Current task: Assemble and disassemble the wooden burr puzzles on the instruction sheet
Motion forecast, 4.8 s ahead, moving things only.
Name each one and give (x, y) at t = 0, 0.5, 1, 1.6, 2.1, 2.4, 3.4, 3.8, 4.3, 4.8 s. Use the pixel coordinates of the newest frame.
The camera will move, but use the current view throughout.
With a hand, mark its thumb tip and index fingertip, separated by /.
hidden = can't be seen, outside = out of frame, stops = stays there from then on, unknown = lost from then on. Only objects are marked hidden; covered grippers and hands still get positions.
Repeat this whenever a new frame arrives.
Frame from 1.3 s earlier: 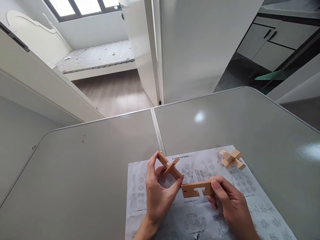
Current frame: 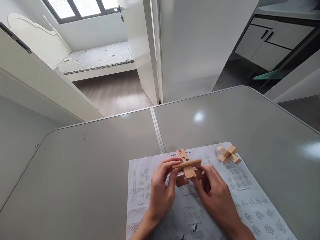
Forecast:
flat brown slotted wooden piece marked 1: (186, 179) (191, 171) stops
flat brown slotted wooden piece marked 2: (187, 164) (189, 167) (193, 174) (197, 179) (196, 186) (198, 189) (206, 190) (210, 192) (213, 194) (212, 182)
flat brown slotted wooden piece marked 3: (186, 163) (188, 165) (194, 173) (192, 173) (191, 178) (196, 186) (196, 182) (197, 183) (199, 184) (179, 166)
left hand: (176, 168)/(182, 165) (176, 169)/(181, 167) (182, 174)/(188, 172) (182, 173)/(188, 175) (173, 170)/(182, 167) (187, 185)/(197, 174) (188, 179)/(194, 177) (193, 181)/(196, 180) (194, 182)/(195, 180) (178, 170)/(180, 170)
right hand: (194, 176)/(193, 170) (196, 181)/(201, 162) (193, 186)/(196, 172) (194, 185)/(193, 178) (200, 189)/(196, 183) (205, 191)/(200, 186) (210, 185)/(205, 187) (214, 184)/(208, 189) (218, 181)/(214, 189) (218, 174)/(216, 177)

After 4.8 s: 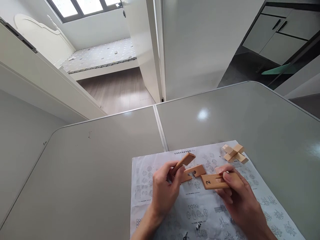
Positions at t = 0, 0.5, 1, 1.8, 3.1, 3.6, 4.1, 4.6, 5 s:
flat brown slotted wooden piece marked 2: (217, 181) (200, 185) (199, 183) (200, 182) (193, 181) (162, 173) (147, 173) stops
flat brown slotted wooden piece marked 3: (182, 164) (184, 166) (185, 170) (189, 169) hidden hidden hidden (139, 172) (139, 172)
left hand: (181, 168)/(183, 168) (182, 168)/(184, 170) (184, 169)/(186, 173) (184, 169)/(187, 167) (194, 183)/(198, 163) (163, 175)/(160, 156) (149, 173)/(144, 155) (168, 186)/(164, 165) (197, 194)/(198, 167)
right hand: (223, 173)/(221, 175) (201, 177)/(202, 180) (200, 175)/(198, 173) (201, 171)/(199, 168) (205, 174)/(197, 162) (204, 176)/(197, 162) (248, 181)/(240, 173) (260, 168)/(270, 148) (243, 165)/(248, 159)

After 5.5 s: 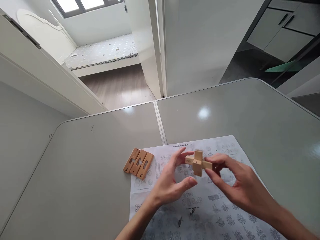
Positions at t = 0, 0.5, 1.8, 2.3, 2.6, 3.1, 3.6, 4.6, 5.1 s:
pale notched wooden bar with marked end: (197, 163) (185, 174) (188, 167) (186, 167) (186, 169) (196, 177) (196, 189) (192, 187) (183, 179)
pale notched wooden bar: (198, 164) (191, 179) (192, 172) (191, 173) (192, 176) (204, 188) (208, 202) (203, 199) (198, 190)
pale notched wooden bar: (198, 162) (194, 173) (198, 177) (196, 179) (197, 182) (212, 185) (214, 194) (210, 191) (195, 179)
left hand: (199, 182)/(189, 149) (201, 198)/(192, 156) (207, 187)/(193, 160) (207, 189)/(193, 162) (208, 192)/(194, 164) (195, 198)/(194, 162) (204, 199)/(213, 180) (213, 229)/(204, 173) (210, 212)/(197, 168)
right hand: (208, 171)/(208, 168) (193, 190)/(197, 198) (189, 181)/(193, 188) (193, 180)/(186, 186) (195, 183)/(185, 187) (203, 190)/(195, 202) (211, 204)/(215, 225) (208, 200)/(198, 215) (201, 187)/(181, 191)

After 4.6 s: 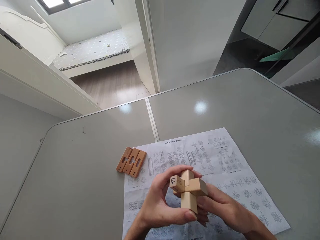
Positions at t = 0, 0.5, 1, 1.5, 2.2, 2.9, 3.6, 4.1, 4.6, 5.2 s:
pale notched wooden bar with marked end: (178, 185) (172, 176) (165, 175) (162, 178) (150, 174) (170, 181) (176, 172) (177, 173) stops
pale notched wooden bar: (189, 196) (185, 187) (178, 184) (176, 186) (183, 181) stops
pale notched wooden bar: (195, 187) (183, 176) (175, 173) (173, 177) (159, 177) (174, 187) (179, 182) (174, 183) (173, 183) (178, 187)
left hand: (196, 226)/(191, 169) (195, 208)/(187, 164) (168, 177)/(176, 170) (166, 182)/(174, 173) (150, 171)/(161, 172) (179, 193)/(179, 175) (181, 189)/(183, 194) (169, 189)/(173, 190) (165, 185)/(167, 194) (174, 186)/(176, 189)
right hand: (194, 196)/(186, 211) (188, 184)/(171, 188) (179, 177)/(167, 174) (177, 175)/(170, 178) (180, 177)/(188, 183) (179, 182)/(189, 202) (182, 181)/(197, 199) (175, 187)/(191, 205) (170, 189)/(184, 208) (179, 195)/(197, 216)

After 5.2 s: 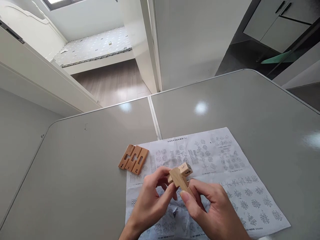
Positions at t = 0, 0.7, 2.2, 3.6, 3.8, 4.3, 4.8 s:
pale notched wooden bar with marked end: (181, 172) (168, 171) (159, 164) (147, 162) stops
pale notched wooden bar: (186, 175) (186, 175) (166, 161) (152, 158) stops
pale notched wooden bar: (182, 183) (197, 173) (170, 160) (158, 157) stops
left hand: (177, 182)/(179, 185) (167, 176)/(166, 179) (171, 169)/(167, 152) (119, 133)/(118, 138) stops
right hand: (182, 191)/(200, 211) (198, 181)/(216, 196) (197, 183)/(207, 195) (191, 141)/(200, 151) (191, 142)/(199, 153) (189, 142)/(198, 153) (188, 143)/(197, 154)

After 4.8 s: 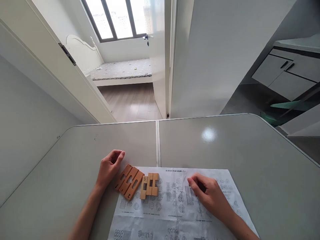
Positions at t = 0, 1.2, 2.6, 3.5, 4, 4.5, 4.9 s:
right hand: (188, 179)/(196, 193) (187, 181)/(195, 194) (187, 183)/(195, 195) stops

